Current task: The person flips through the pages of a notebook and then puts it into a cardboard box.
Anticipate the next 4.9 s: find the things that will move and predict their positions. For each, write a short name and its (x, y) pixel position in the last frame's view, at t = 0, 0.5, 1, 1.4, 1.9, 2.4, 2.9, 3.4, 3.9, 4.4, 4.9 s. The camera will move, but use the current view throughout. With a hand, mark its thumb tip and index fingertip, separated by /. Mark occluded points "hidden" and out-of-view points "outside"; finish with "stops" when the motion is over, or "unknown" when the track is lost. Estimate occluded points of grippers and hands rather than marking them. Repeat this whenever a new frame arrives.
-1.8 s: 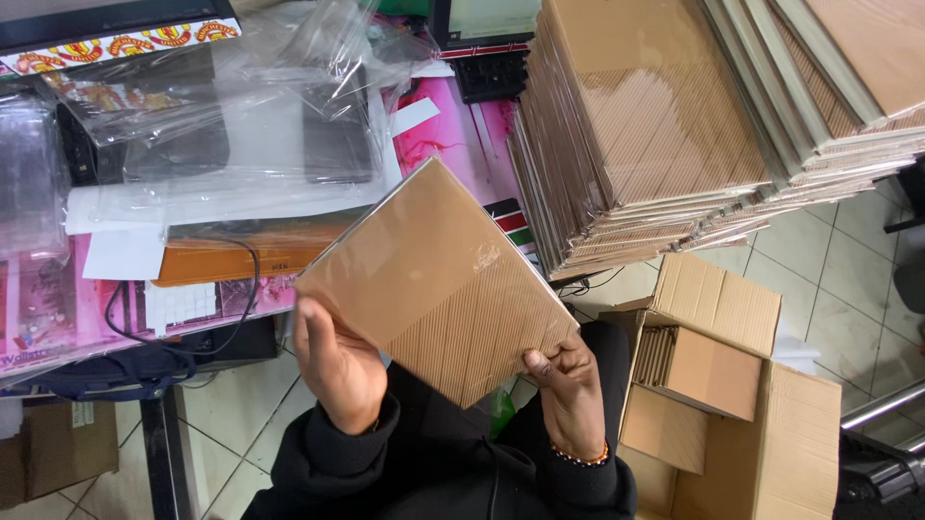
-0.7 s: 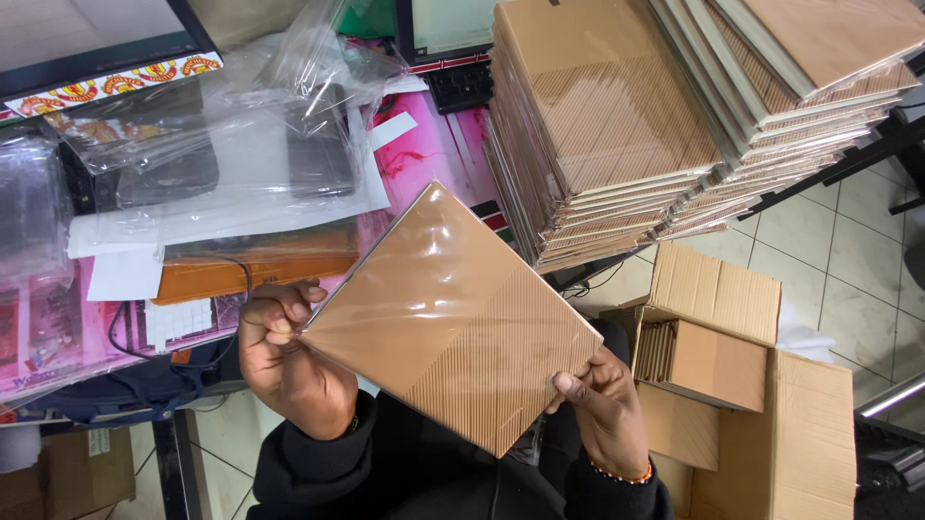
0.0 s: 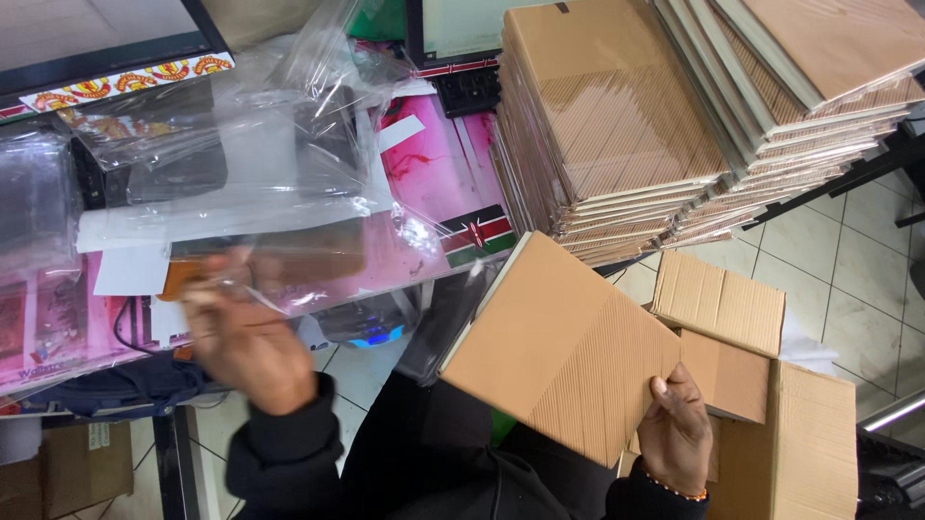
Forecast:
tan notebook with diagonal stripes: (561, 347) (470, 331) (501, 340) (523, 371) (533, 373) (458, 323) (423, 288) (407, 291) (409, 292) (416, 291) (444, 297)
clear plastic sleeve: (321, 253) (241, 228) hidden hidden hidden hidden hidden hidden hidden hidden hidden
left hand: (237, 285)/(225, 306) (360, 310)/(357, 307) (433, 356)/(417, 325) (446, 457)/(493, 427) (482, 377)/(469, 318) (432, 325)/(420, 281) (402, 293)/(398, 242) (371, 281)/(364, 229) (341, 285)/(345, 245) (357, 291)/(351, 239) (371, 280)/(359, 234)
right hand: (657, 383)/(661, 388) (545, 343)/(535, 322) (586, 372)/(593, 339) (580, 361)/(555, 343) (568, 401)/(572, 343) (450, 370)/(471, 284) (413, 289)/(426, 227) (430, 283)/(422, 244) (475, 268)/(456, 259) (495, 265)/(472, 245) (532, 272)/(528, 272)

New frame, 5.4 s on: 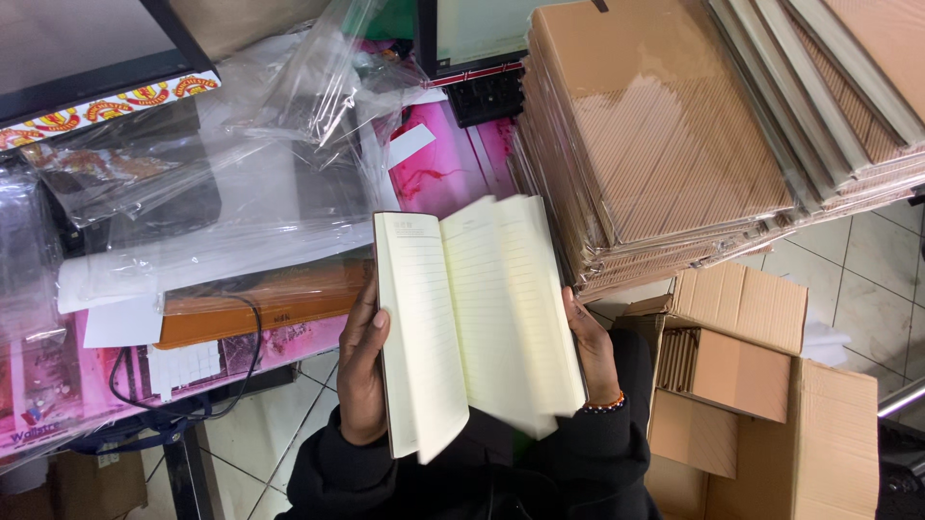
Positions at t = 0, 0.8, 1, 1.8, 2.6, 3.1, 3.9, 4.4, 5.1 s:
tan notebook with diagonal stripes: (470, 325) (513, 365) (534, 389) (650, 463) (806, 514) outside (702, 439) (687, 430) (702, 431)
left hand: (384, 315)/(379, 259) (525, 392)/(513, 316) (481, 374)/(443, 299) (589, 438)/(578, 416) (714, 485)/(707, 468) (722, 444)/(714, 443) (681, 453)/(656, 413) (659, 427)/(632, 409) (641, 415)/(620, 400)
right hand: (566, 292)/(542, 291) (535, 364)/(523, 319) (573, 379)/(558, 334) (638, 483)/(630, 451) outside outside/(761, 516) (669, 454)/(675, 458) (656, 439)/(667, 462) (700, 423)/(715, 431)

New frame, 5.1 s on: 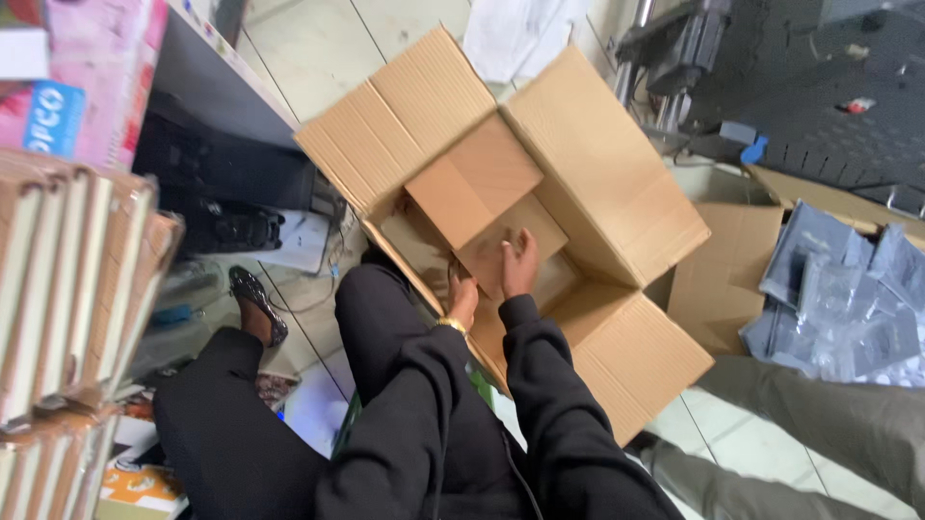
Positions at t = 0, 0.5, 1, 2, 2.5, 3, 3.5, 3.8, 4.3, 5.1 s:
left hand: (473, 274)/(454, 272) (444, 270)/(435, 248) outside/(240, 482) outside outside outside outside outside outside outside
right hand: (505, 241)/(524, 227) (495, 265)/(504, 253) (436, 283)/(430, 274) outside outside outside outside outside outside outside

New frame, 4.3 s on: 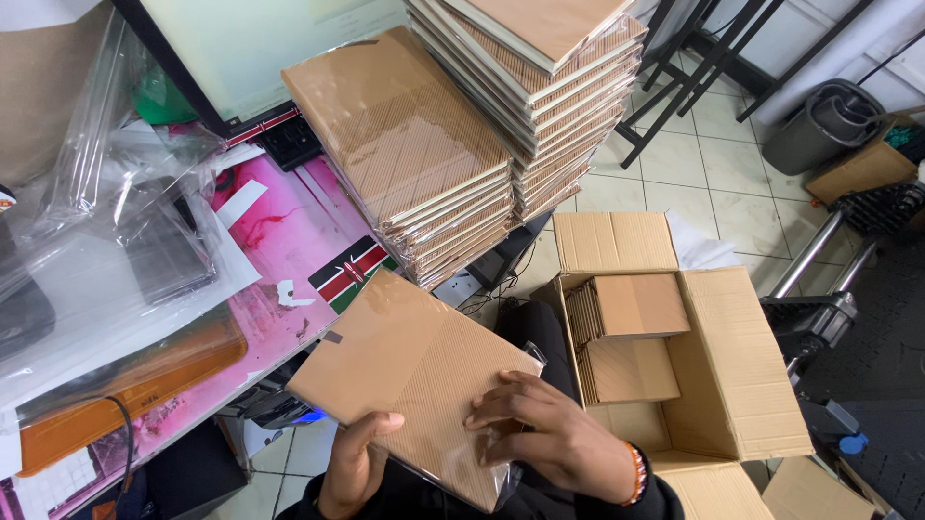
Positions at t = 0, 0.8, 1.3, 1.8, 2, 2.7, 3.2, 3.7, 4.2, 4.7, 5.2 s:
tan notebook in plastic wrap: (416, 387) (355, 389) (318, 400) (333, 394) (348, 406) (331, 420) (345, 426) (329, 421) (314, 410) (317, 410) (325, 417)
left hand: (393, 420)/(385, 382) (378, 436)/(370, 455) (347, 448)/(307, 422) (202, 514)/(222, 412) (262, 434)/(253, 412) (255, 467)/(222, 456) (255, 460)/(228, 437) (238, 457)/(210, 427) (229, 455)/(183, 424) (232, 453)/(194, 423) (244, 450)/(218, 428)
right hand: (522, 452)/(483, 461) (441, 398)/(460, 383) (419, 400)/(437, 390) (474, 361)/(479, 374) (467, 359)/(474, 370) (435, 383)/(449, 356) (486, 332)/(488, 350) (467, 351)/(491, 336) (455, 361)/(459, 352) (463, 363)/(450, 359) (462, 375)/(459, 380)

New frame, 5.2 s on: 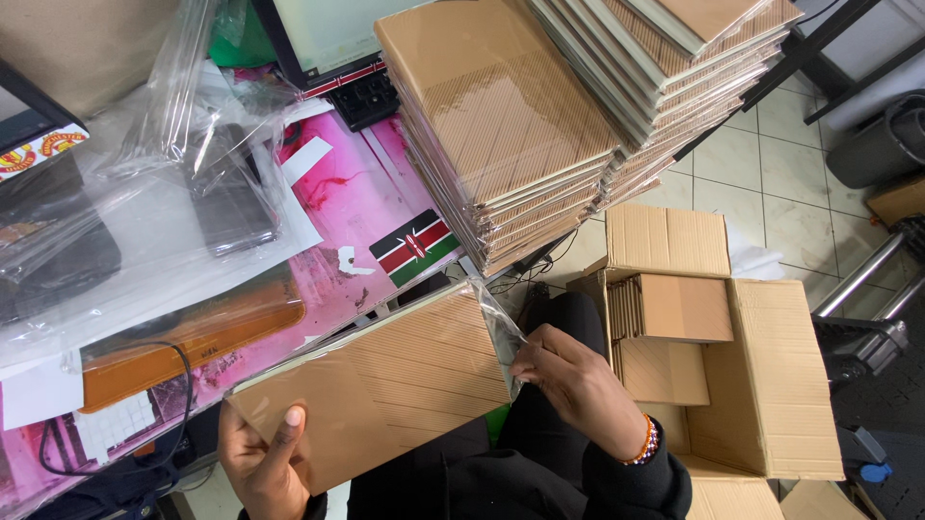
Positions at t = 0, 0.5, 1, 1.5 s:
tan notebook in plastic wrap: (373, 387) (368, 381) (378, 383) (396, 393)
left hand: (297, 412)/(271, 386) (289, 406)/(261, 375) (313, 414)/(275, 381) (335, 422)/(307, 400)
right hand: (524, 367)/(518, 371) (528, 375)/(534, 364) (508, 357)/(536, 366) (525, 338)/(517, 329)

